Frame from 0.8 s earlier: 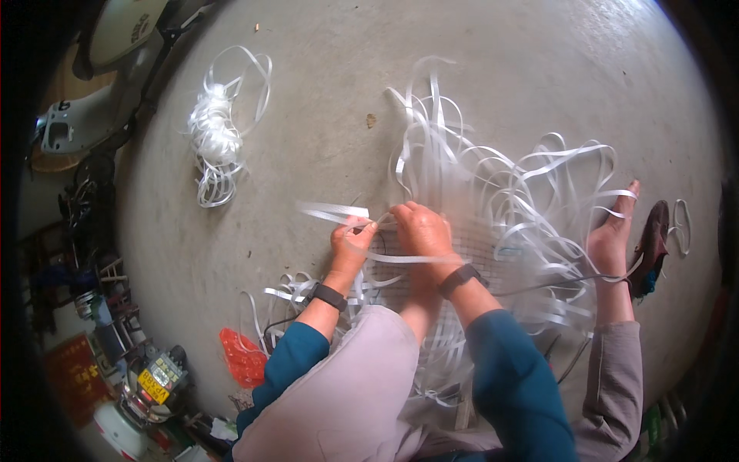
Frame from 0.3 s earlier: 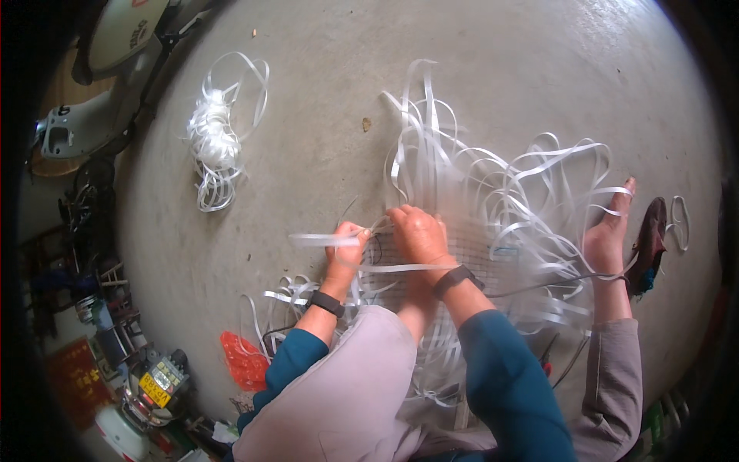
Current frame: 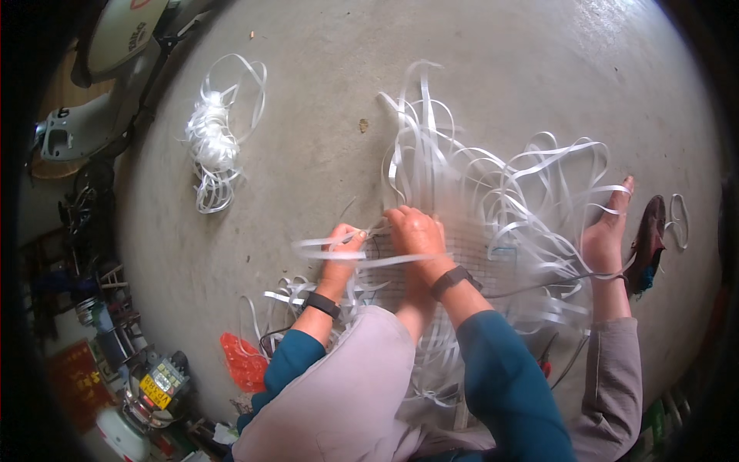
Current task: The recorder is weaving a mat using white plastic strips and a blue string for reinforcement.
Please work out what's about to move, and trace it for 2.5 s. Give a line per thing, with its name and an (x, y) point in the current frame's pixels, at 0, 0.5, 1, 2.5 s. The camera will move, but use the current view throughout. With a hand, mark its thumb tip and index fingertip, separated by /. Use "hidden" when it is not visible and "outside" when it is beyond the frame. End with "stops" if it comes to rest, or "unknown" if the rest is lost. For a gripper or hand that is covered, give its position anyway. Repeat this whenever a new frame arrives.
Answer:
white plastic strip: (335, 255) (369, 265) (366, 232) (347, 221)
red-handled cutters: (545, 362) (545, 362) hidden (537, 374)
left hand: (365, 234)/(361, 238) (405, 230)/(402, 224) (427, 222)/(423, 209) (365, 224)/(362, 226)
right hand: (402, 225)/(392, 217) (454, 270)/(450, 261) (551, 312)/(547, 300) (618, 242)/(604, 232)

